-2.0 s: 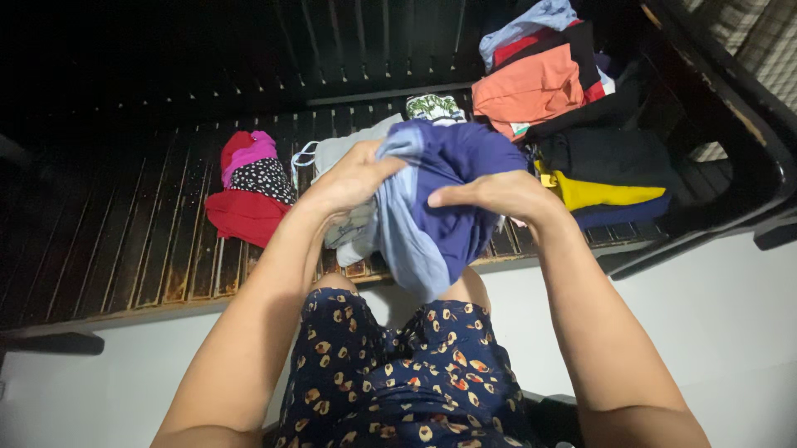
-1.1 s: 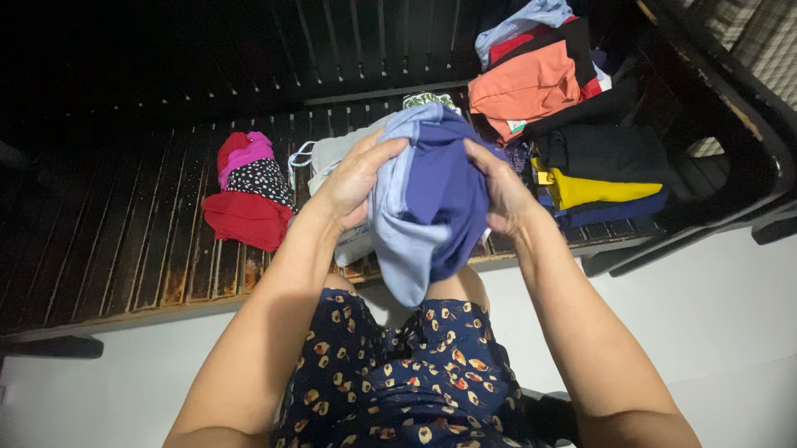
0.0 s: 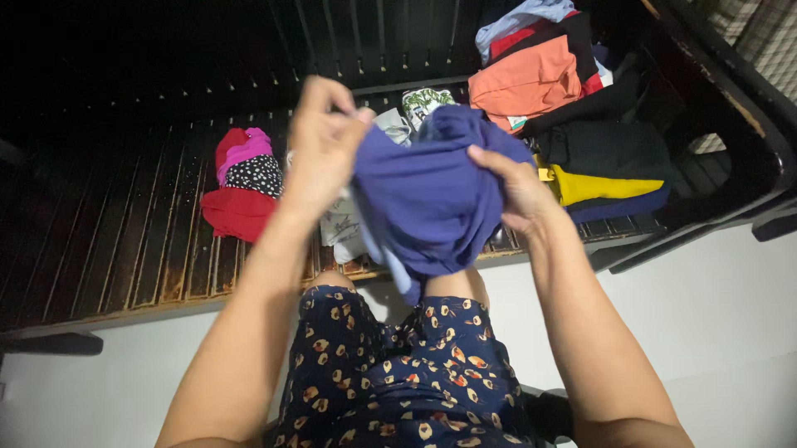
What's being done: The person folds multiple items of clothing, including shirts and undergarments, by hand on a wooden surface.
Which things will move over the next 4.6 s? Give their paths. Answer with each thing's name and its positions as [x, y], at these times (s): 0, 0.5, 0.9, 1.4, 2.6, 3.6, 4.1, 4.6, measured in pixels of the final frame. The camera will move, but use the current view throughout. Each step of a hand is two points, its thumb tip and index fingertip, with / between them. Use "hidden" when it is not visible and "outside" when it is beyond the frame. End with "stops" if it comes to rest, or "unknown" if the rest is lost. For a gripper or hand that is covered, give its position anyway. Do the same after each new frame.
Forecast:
blue-purple printed shirt: [432, 193] [436, 164] [444, 125] [445, 146] [449, 207] [412, 210] [408, 217] [392, 204]
left hand: [370, 114]/[355, 109] [306, 112]/[295, 98] [205, 48]/[180, 49] [387, 138]/[396, 114] [446, 144]/[466, 140] [416, 163]/[419, 162] [414, 209]/[419, 187] [364, 150]/[378, 142]
right hand: [477, 152]/[460, 145] [544, 100]/[524, 94] [573, 36]/[538, 26] [484, 54]/[458, 58] [443, 196]/[436, 181] [436, 149]/[423, 143] [433, 187]/[425, 195] [458, 200]/[446, 164]

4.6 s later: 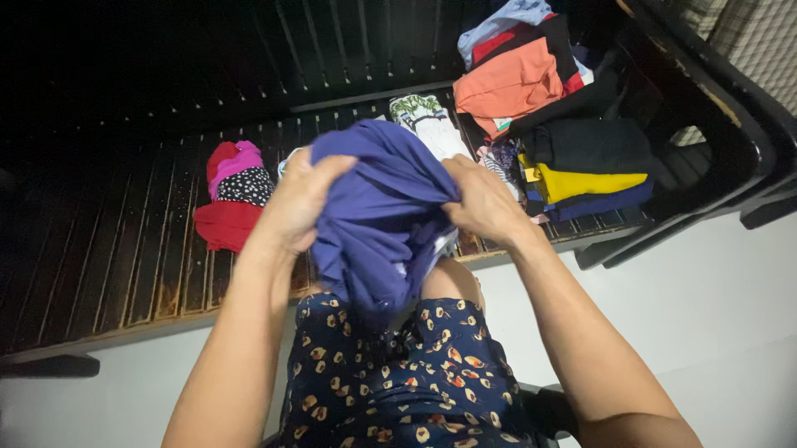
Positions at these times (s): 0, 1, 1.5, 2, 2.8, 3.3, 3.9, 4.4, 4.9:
blue-purple printed shirt: [380, 214] [405, 217] [435, 210] [405, 231] [413, 224] [425, 216] [397, 185] [411, 194] [419, 190]
left hand: [349, 162]/[363, 153] [378, 159]/[376, 152] [414, 219]/[420, 203] [403, 184]/[414, 171] [395, 161]/[373, 144] [407, 176]/[412, 188] [251, 62]/[259, 73] [303, 142]/[300, 135] [298, 88]/[296, 87]
right hand: [445, 207]/[433, 172] [463, 185]/[437, 175] [492, 137]/[443, 143] [452, 184]/[441, 169] [437, 179]/[418, 170] [453, 155]/[429, 152] [488, 136]/[460, 131] [494, 143]/[489, 133] [491, 145]/[488, 130]

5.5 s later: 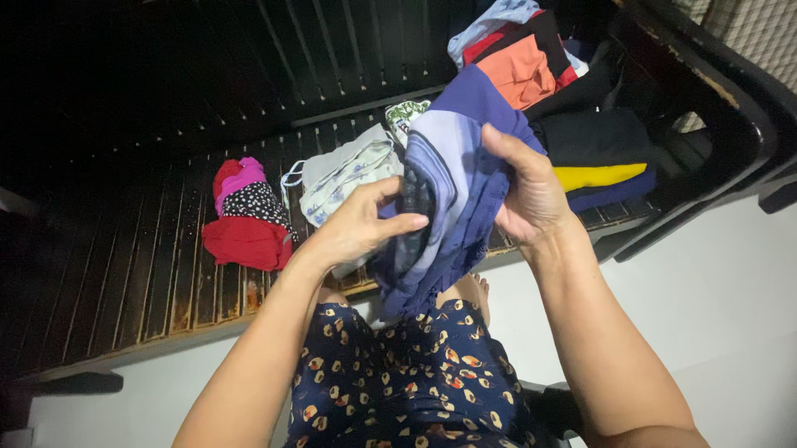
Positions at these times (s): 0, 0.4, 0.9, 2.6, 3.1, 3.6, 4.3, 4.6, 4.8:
blue-purple printed shirt: [451, 189] [431, 195] [419, 222] [379, 154] [365, 164] [387, 174] [397, 171] [375, 181] [373, 170]
left hand: [423, 224]/[426, 189] [377, 190]/[373, 163] [390, 167]/[385, 134] unknown
right hand: [489, 129]/[463, 125] [465, 165]/[462, 130] [478, 139]/[448, 136] [452, 147]/[437, 139] [389, 86]/[383, 91] [368, 75]/[366, 77] [413, 53]/[409, 53] [424, 110]/[430, 119] [402, 175]/[420, 156]

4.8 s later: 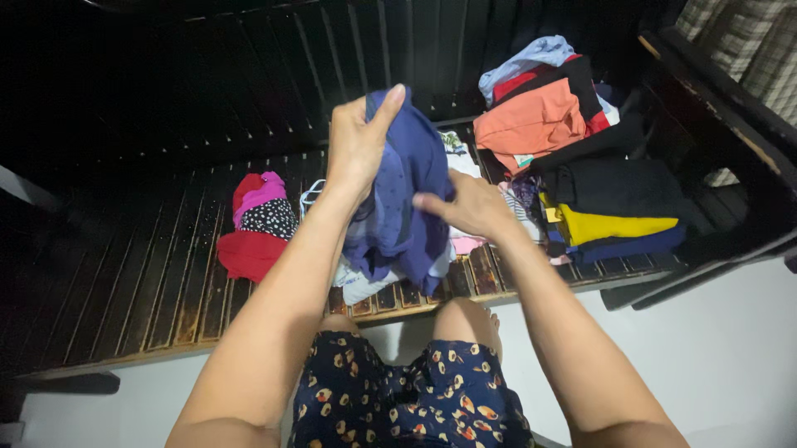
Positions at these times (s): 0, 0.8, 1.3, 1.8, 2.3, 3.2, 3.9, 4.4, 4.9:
blue-purple printed shirt: [401, 199] [409, 202] [425, 198] [411, 205] [411, 202] [406, 210] [427, 216] [423, 218] [409, 231]
left hand: [401, 93]/[403, 123] [396, 137]/[380, 122] [413, 179]/[385, 196] [391, 135]/[379, 171] [370, 119]/[365, 159] [412, 138]/[415, 142] [384, 155]/[355, 169] [397, 148]/[390, 169] [370, 148]/[367, 172]
right hand: [428, 206]/[446, 189] [461, 126]/[436, 130] [479, 100]/[457, 104] [471, 120]/[477, 114] [449, 150]/[449, 152] [434, 210]/[447, 204] [504, 139]/[497, 145] [470, 129]/[469, 126] [449, 163]/[439, 164]

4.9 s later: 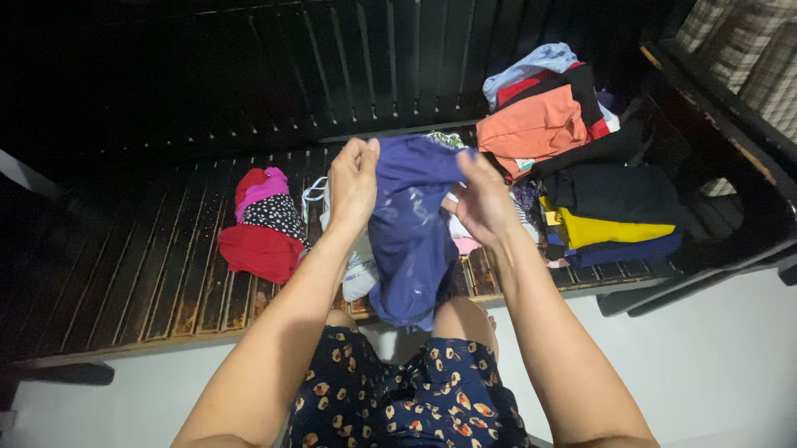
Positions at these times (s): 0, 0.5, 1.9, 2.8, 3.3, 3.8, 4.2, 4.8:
blue-purple printed shirt: [412, 227] [423, 237] [426, 250] [414, 251] [424, 239] [390, 215] [410, 247] [367, 193]
left hand: [376, 144]/[372, 167] [428, 168]/[420, 169] [439, 188]/[430, 156] [391, 127]/[385, 142] [401, 152]/[403, 155] [360, 105]/[364, 93] [419, 208]/[399, 137] [283, 59]/[286, 59]
right hand: [454, 160]/[444, 161] [467, 146]/[454, 143] [463, 145]/[457, 153] [411, 213]/[406, 174] [469, 144]/[466, 145] [432, 229]/[428, 219] [421, 190]/[418, 196] [475, 236]/[465, 213]

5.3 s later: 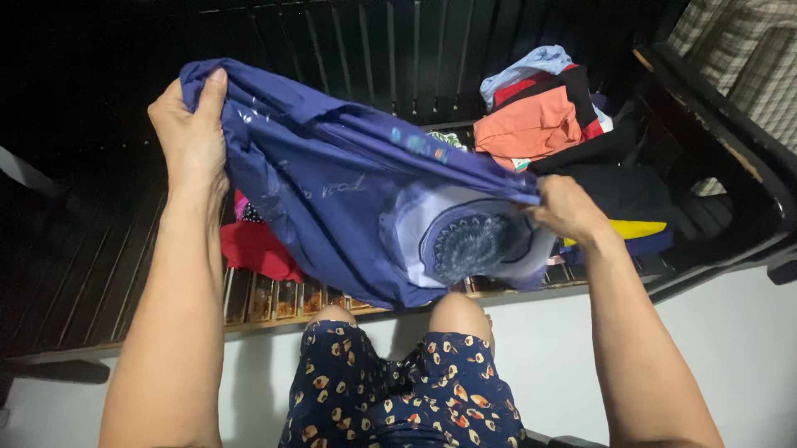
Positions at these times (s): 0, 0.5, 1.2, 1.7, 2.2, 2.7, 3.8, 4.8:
blue-purple printed shirt: [367, 193] [386, 203] [404, 251] [399, 248] [434, 219] [446, 204] [402, 211] [407, 205]
left hand: [223, 75]/[229, 82] [243, 131]/[248, 121] [321, 169]/[325, 167] [319, 159]/[323, 158] [312, 150]/[342, 163] [387, 228]/[391, 242] [281, 142]/[274, 137] [258, 172]/[253, 158]
right hand: [524, 218]/[516, 203] [546, 190]/[550, 192] [491, 196]/[466, 204] [493, 206]/[473, 200] [508, 172]/[466, 167] [550, 132]/[465, 113] [540, 154]/[525, 157] [587, 166]/[594, 149]

